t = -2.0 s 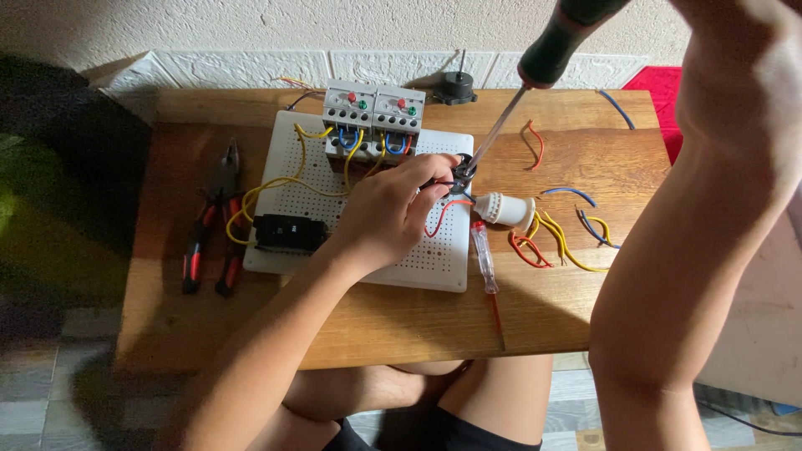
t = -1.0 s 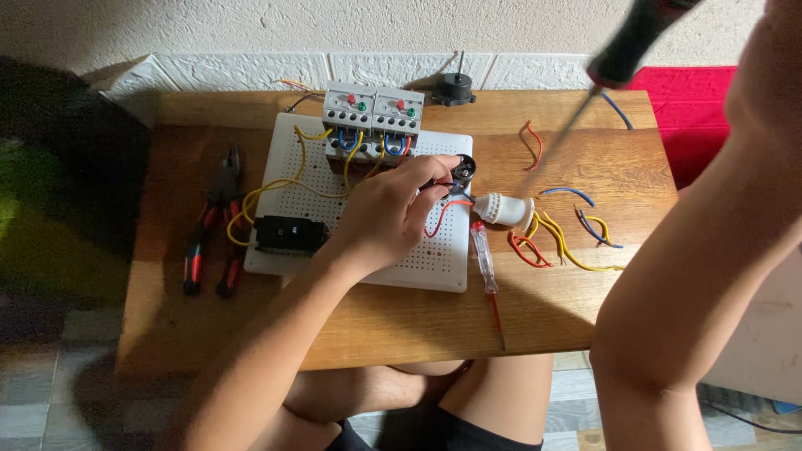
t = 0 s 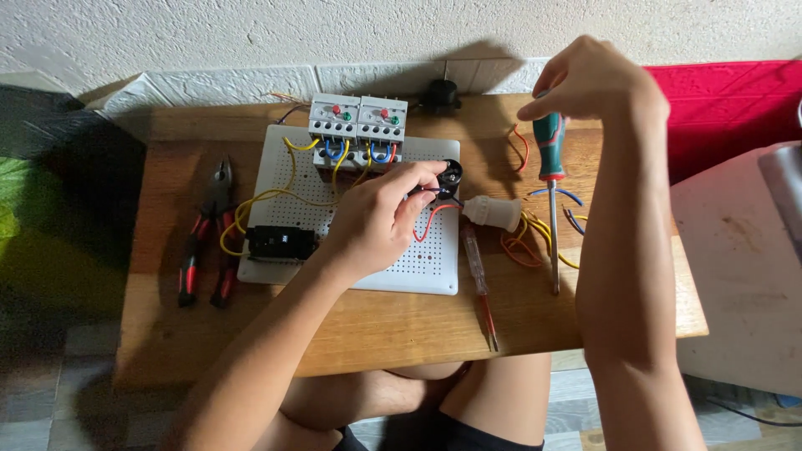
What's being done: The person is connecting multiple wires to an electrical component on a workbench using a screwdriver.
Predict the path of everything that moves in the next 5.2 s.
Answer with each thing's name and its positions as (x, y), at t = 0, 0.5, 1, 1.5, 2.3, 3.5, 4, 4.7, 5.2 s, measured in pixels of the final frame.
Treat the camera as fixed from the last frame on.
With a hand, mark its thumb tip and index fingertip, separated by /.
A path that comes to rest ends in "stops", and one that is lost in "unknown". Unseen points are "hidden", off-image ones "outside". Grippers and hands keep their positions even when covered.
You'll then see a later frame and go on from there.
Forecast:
round black socket: (449, 175) (446, 177) (446, 176) (450, 179) (456, 181) (467, 186) (474, 181) (473, 199) (466, 204)
right hand: (525, 118)/(537, 107) (513, 116)/(538, 100) (464, 201)/(462, 161) (452, 204)/(452, 164) (444, 195)/(447, 167) (452, 222)/(445, 182) (453, 201)/(445, 181) (472, 215)/(454, 196) (470, 209)/(444, 206)

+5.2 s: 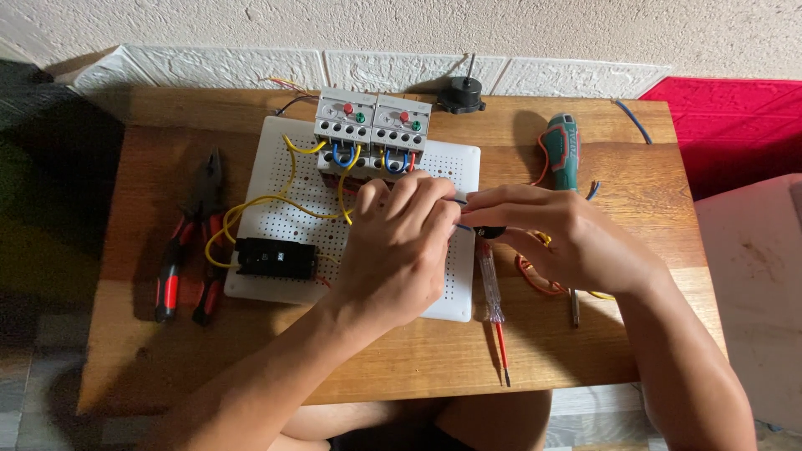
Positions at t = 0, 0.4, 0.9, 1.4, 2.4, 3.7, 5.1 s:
left hand: (436, 220)/(456, 220) (427, 219)/(448, 218) (432, 215)/(445, 215) (418, 222)/(443, 212) (438, 211)/(453, 210) (453, 207)/(457, 225) (463, 226)/(449, 239)
right hand: (493, 234)/(464, 229) (488, 234)/(465, 219) (487, 247)/(477, 234) (494, 243)/(479, 226) (493, 242)/(480, 225) (487, 253)/(478, 224) (488, 260)/(475, 219)

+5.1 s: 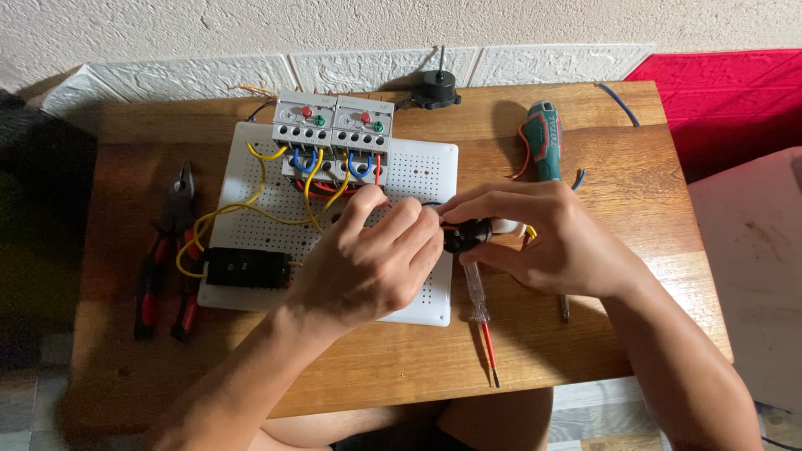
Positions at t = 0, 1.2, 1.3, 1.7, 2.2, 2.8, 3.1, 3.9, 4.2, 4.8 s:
round black socket: (466, 234) (463, 230) (462, 230) (459, 230) (438, 230) (434, 232) stops
left hand: (431, 227)/(421, 241) (428, 229)/(418, 244) (428, 224)/(417, 243) (428, 229)/(420, 245) (421, 217)/(405, 243) (418, 219)/(402, 249) (410, 214)/(409, 239) (440, 247)/(422, 243) (438, 239)/(418, 241) (441, 246)/(421, 240)
right hand: (463, 259)/(446, 219) (461, 252)/(446, 210) (460, 251)/(445, 211) (460, 249)/(445, 219) (451, 241)/(430, 214) (446, 246)/(425, 206) (447, 244)/(424, 204) (441, 245)/(430, 202) (494, 177)/(492, 151) (525, 146)/(554, 97)

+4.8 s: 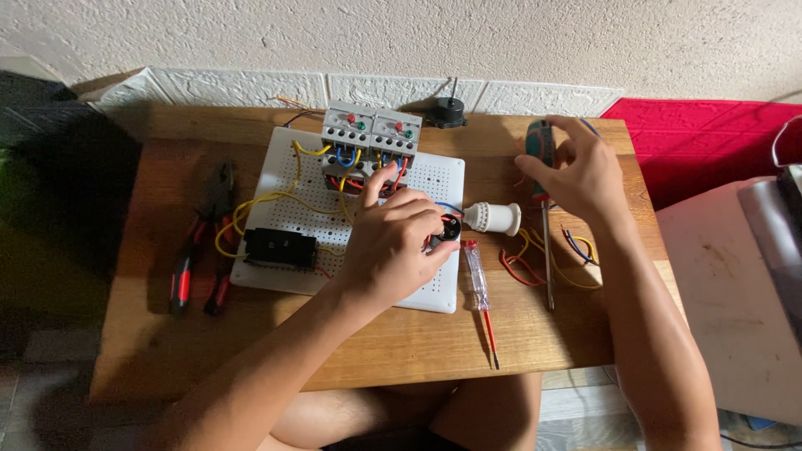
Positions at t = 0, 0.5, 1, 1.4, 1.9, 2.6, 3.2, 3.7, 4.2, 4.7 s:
green-handled screwdriver: (544, 198) (547, 194) (620, 137) (550, 159) (554, 160) (555, 162) (550, 166) (472, 169) (514, 161) (532, 155)
short orange-red wire: (521, 160) (493, 154) (482, 173) stops
right hand: (525, 165)/(549, 127) (528, 163)/(556, 131) (674, 58)/outside (653, 101)/(718, 67) (651, 103)/(718, 65) (651, 113)/(777, 55) (627, 101)/(780, 34) (624, 34)/outside (585, 57)/outside (591, 57)/outside

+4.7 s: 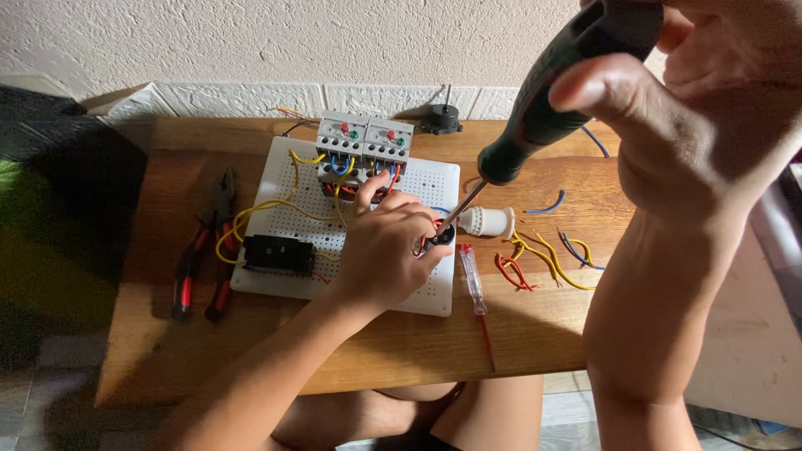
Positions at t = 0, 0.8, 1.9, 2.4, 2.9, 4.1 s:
right hand: (563, 69)/(639, 11) (612, 76)/(589, 9) unknown

